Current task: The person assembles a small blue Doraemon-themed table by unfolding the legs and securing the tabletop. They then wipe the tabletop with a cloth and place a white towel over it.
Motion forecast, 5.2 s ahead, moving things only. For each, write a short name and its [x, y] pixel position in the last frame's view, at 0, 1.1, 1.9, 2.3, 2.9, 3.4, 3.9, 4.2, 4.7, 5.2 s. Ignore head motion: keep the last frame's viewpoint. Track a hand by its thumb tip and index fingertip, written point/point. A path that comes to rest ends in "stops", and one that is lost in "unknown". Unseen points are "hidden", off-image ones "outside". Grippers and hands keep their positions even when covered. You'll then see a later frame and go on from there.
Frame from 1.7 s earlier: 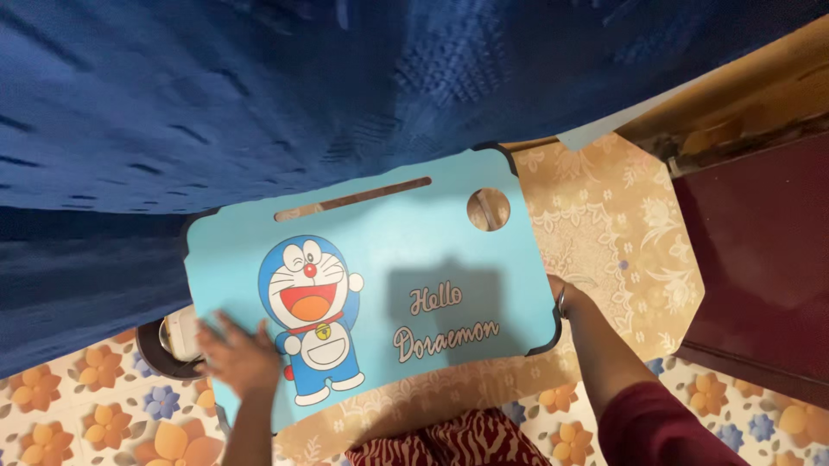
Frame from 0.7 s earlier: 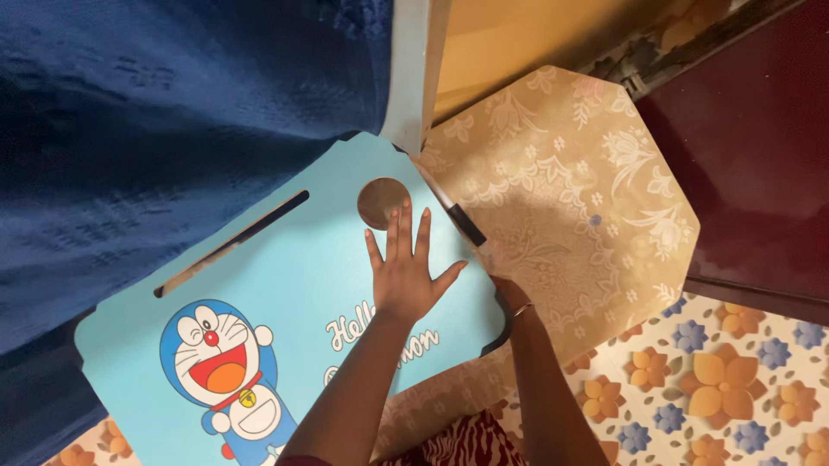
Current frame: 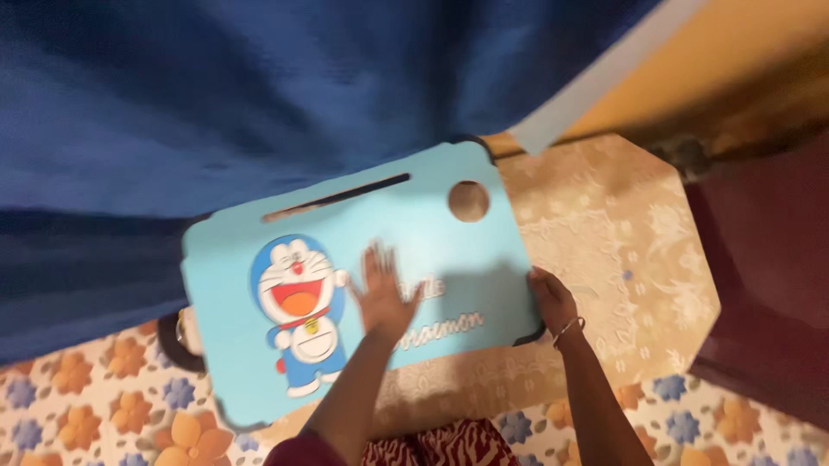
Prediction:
blue Doraemon folding table: [365, 274] [363, 263] [355, 269] [303, 302] stops
left hand: [422, 288]/[385, 250] [247, 301]/[228, 300] [263, 306]/[212, 296] [259, 295]/[210, 270] outside outside unknown
right hand: [532, 277]/[528, 272] [509, 269]/[530, 258] [497, 279]/[533, 252] [383, 261]/[395, 215] [83, 389]/[22, 366] outside outside outside outside outside

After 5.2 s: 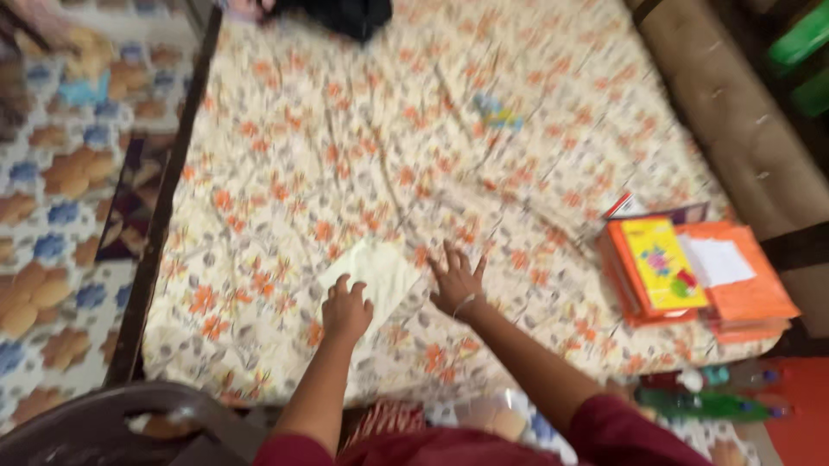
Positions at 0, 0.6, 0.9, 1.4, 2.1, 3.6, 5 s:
white towel: [373, 277] [339, 267] [264, 277] [77, 314] outside outside outside
left hand: [367, 302]/[361, 284] [330, 303]/[304, 293] [269, 304]/[265, 306] [86, 343]/[79, 326] outside outside outside
right hand: [432, 297]/[430, 257] [375, 301]/[371, 273] [312, 301]/[302, 273] [115, 313]/[84, 257] outside outside outside

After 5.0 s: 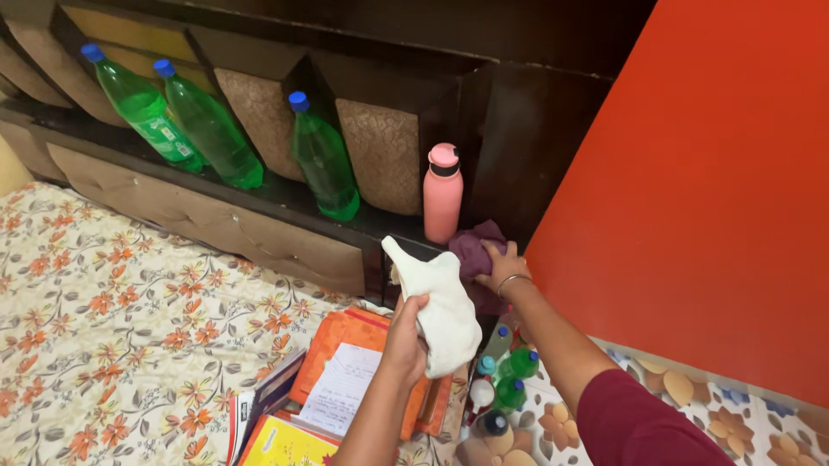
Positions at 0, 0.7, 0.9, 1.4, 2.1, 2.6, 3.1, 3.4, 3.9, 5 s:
white towel: [438, 308] [573, 461] outside hidden hidden hidden hidden hidden hidden hidden
purple cloth: [475, 249] outside outside hidden hidden hidden hidden hidden hidden hidden
left hand: [423, 298]/[428, 275] [540, 437]/[554, 406] outside unknown
right hand: [478, 281]/[484, 242] [716, 428]/[686, 389] outside unknown

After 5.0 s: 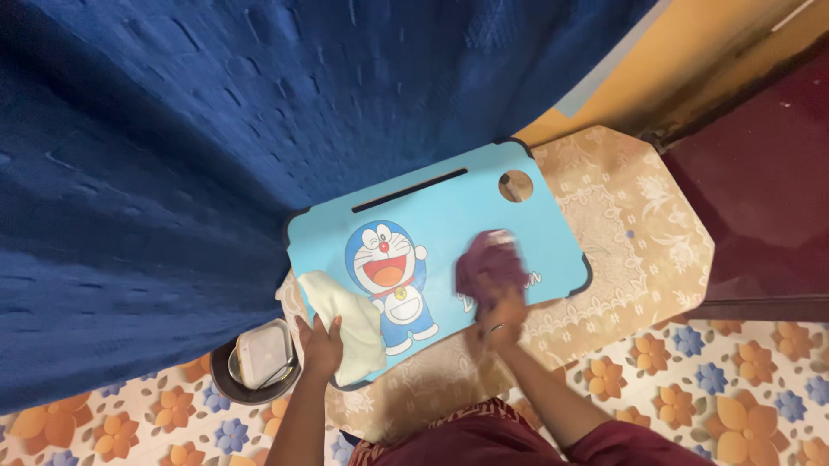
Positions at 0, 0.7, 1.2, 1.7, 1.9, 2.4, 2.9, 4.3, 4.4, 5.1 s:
white towel: [346, 324] [297, 313] [301, 314] [295, 323] [289, 322] [290, 331] [178, 438] [783, 260] outside outside
purple cloth: [491, 268] [383, 199] [503, 245] [362, 341] [412, 316] [502, 280] [276, 366] outside outside outside
left hand: [338, 318]/[317, 311] [283, 310]/[272, 304] [289, 310]/[276, 302] [290, 325]/[277, 313] [283, 330]/[272, 317] [273, 337]/[266, 325] [142, 460]/[133, 442] [771, 222]/[754, 180] outside outside
right hand: [489, 306]/[486, 281] [401, 212]/[381, 205] [504, 280]/[502, 251] [386, 373]/[362, 360] [442, 334]/[420, 324] [495, 295]/[501, 280] [301, 331]/[290, 319] outside outside outside

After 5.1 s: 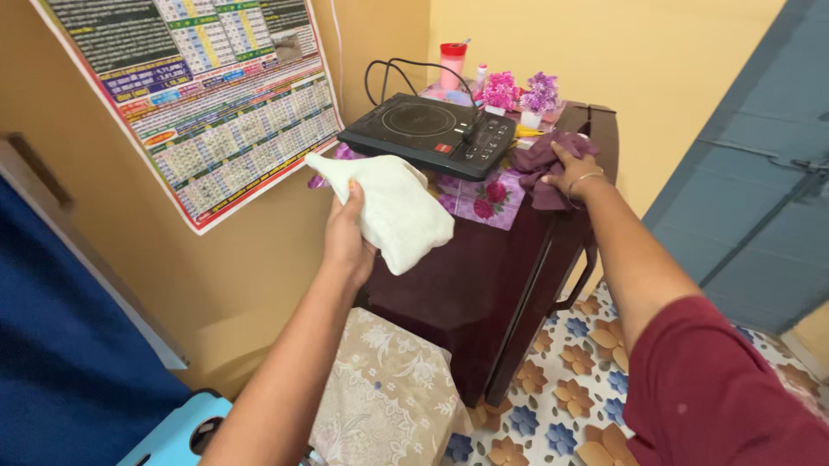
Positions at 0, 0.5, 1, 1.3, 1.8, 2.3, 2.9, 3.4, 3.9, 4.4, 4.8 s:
white towel: [395, 207] [317, 318] outside outside outside outside outside outside outside outside outside
purple cloth: [549, 168] [566, 200] hidden hidden hidden hidden hidden hidden hidden hidden hidden
left hand: [352, 183]/[364, 170] [275, 304]/[286, 275] outside outside outside outside outside outside outside outside outside
right hand: [542, 182]/[554, 141] [374, 266]/[364, 249] [204, 419]/[195, 413] outside outside outside outside outside outside [271, 419]/[283, 402] [298, 351]/[300, 342]

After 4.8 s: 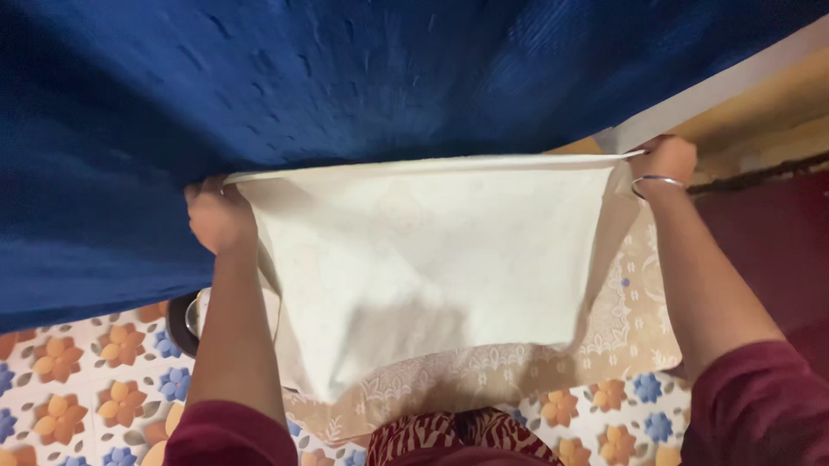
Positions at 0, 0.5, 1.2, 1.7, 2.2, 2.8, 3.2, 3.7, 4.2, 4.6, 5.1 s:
white towel: [427, 265] [425, 278] [428, 287] [419, 297] [420, 289] [413, 288] [418, 287] [417, 271] [423, 268] [429, 301] [430, 288]
left hand: [227, 188]/[223, 179] [275, 211]/[247, 203] [295, 297]/[285, 319] [296, 235]/[282, 221] [283, 212]/[270, 199] [279, 270]/[264, 282] [282, 342]/[278, 356] [288, 359]/[271, 360] [270, 356]/[276, 348] [260, 412]/[254, 395] [301, 384]/[272, 374]
right hand: [616, 157]/[625, 147] [554, 181]/[585, 168] [561, 255]/[565, 260] [522, 204]/[522, 187] [493, 164]/[500, 156] [526, 214]/[544, 187] [564, 266]/[574, 269] [562, 310]/[573, 310] [577, 322]/[585, 314] [593, 359]/[599, 344] [514, 338]/[512, 306]

